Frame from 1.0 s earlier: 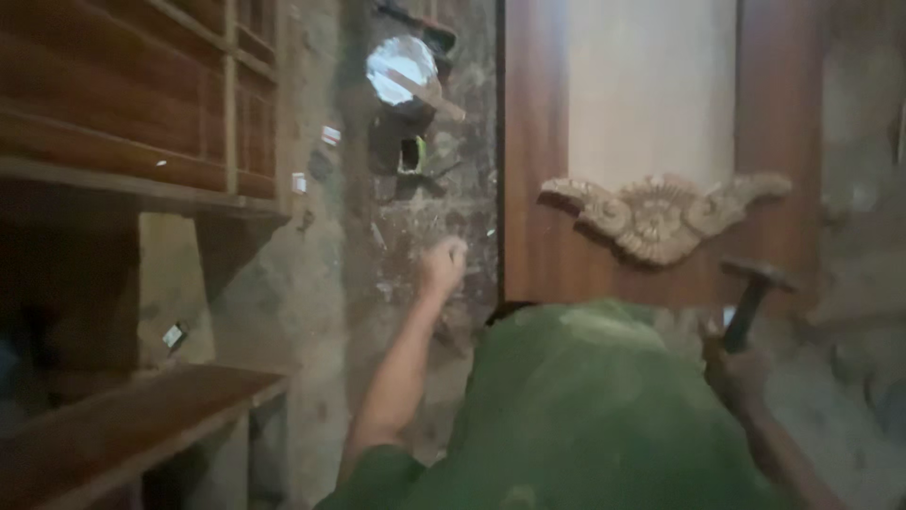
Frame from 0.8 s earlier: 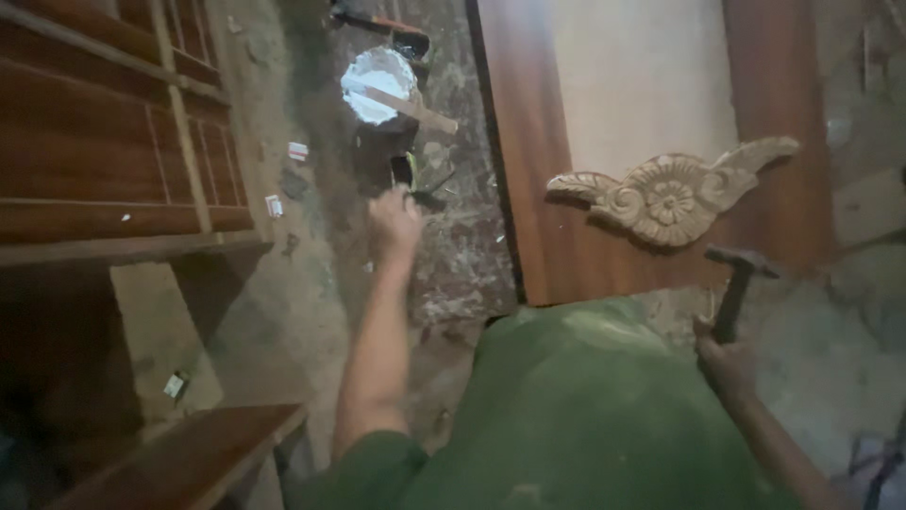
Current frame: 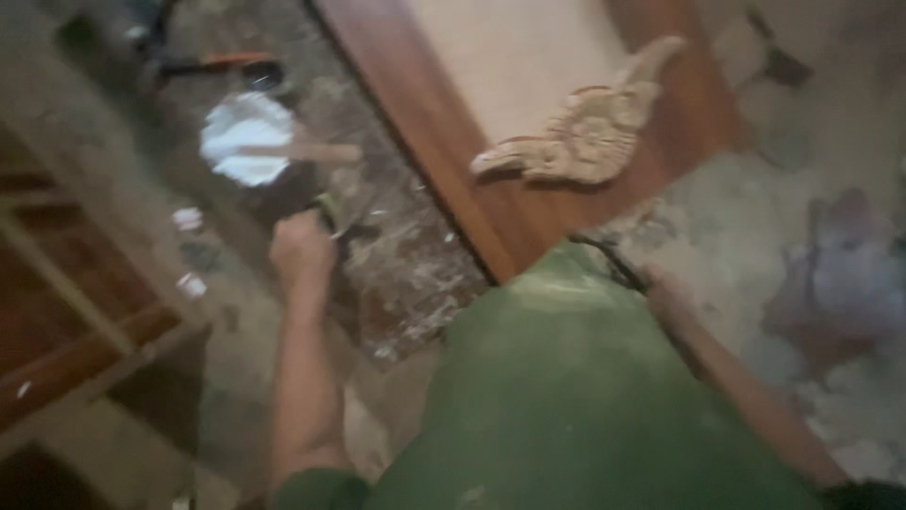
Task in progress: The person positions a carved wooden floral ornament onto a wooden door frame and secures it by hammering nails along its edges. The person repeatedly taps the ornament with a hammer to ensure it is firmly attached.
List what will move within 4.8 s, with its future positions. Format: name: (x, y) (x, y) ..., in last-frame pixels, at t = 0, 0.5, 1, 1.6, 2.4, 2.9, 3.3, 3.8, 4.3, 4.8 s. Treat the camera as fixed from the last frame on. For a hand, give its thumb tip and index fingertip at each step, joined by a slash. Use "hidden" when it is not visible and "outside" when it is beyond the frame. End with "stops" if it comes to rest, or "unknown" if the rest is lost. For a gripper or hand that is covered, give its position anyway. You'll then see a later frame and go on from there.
metal hammer with dark handle: (612, 258) (632, 247) (720, 188) (741, 217) (665, 214) (655, 204) (737, 221) (727, 211) (833, 263) (870, 313)
left hand: (314, 222)/(318, 220) (420, 246)/(427, 236) (407, 241)/(391, 223) (580, 182)/(584, 169) (594, 178)/(600, 149) (586, 180)/(601, 152) (568, 172)/(541, 132) stops
right hand: (642, 279)/(635, 280) (636, 279)/(641, 277) (697, 256)/(716, 250) (748, 276)/(754, 266) (714, 278)/(722, 262) (704, 273)/(720, 262) (736, 289)/(743, 282) (728, 278)/(735, 269) (746, 286)/(744, 285) (749, 292)/(753, 280)

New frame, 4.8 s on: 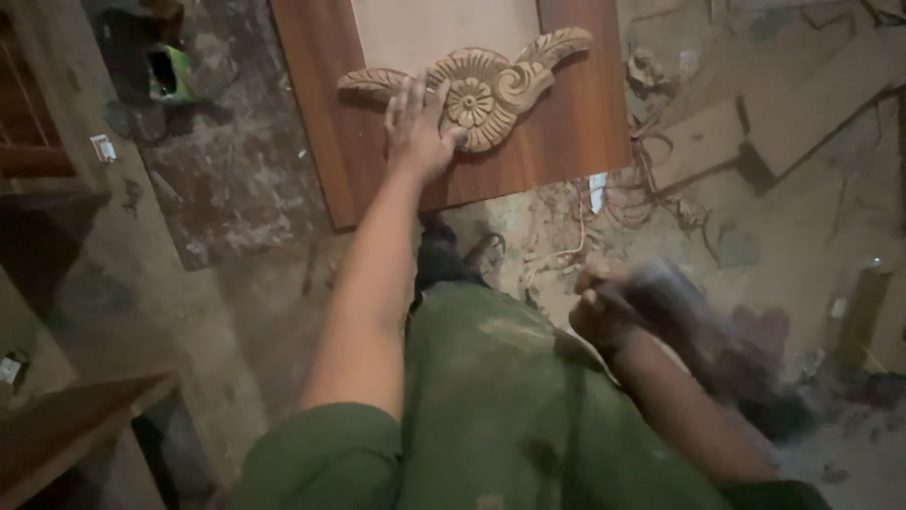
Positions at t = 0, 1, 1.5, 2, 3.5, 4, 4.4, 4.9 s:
metal hammer with dark handle: (672, 323) (610, 280) (528, 197) (534, 200) (587, 167) (547, 137) (533, 143) (552, 147)
left hand: (461, 132)/(444, 81) (460, 133)/(444, 80) (452, 137)/(439, 97) (267, 164)/(274, 162) (495, 84)/(503, 51) (490, 86)/(510, 44) (491, 83)/(509, 44) (487, 54)/(476, 66)
right hand: (582, 283)/(589, 274) (553, 266)/(564, 260) (554, 255)/(572, 243) (555, 259)/(571, 245) (577, 238)/(587, 231) (557, 212)/(570, 204) (548, 218)/(566, 223) (555, 215)/(565, 212)

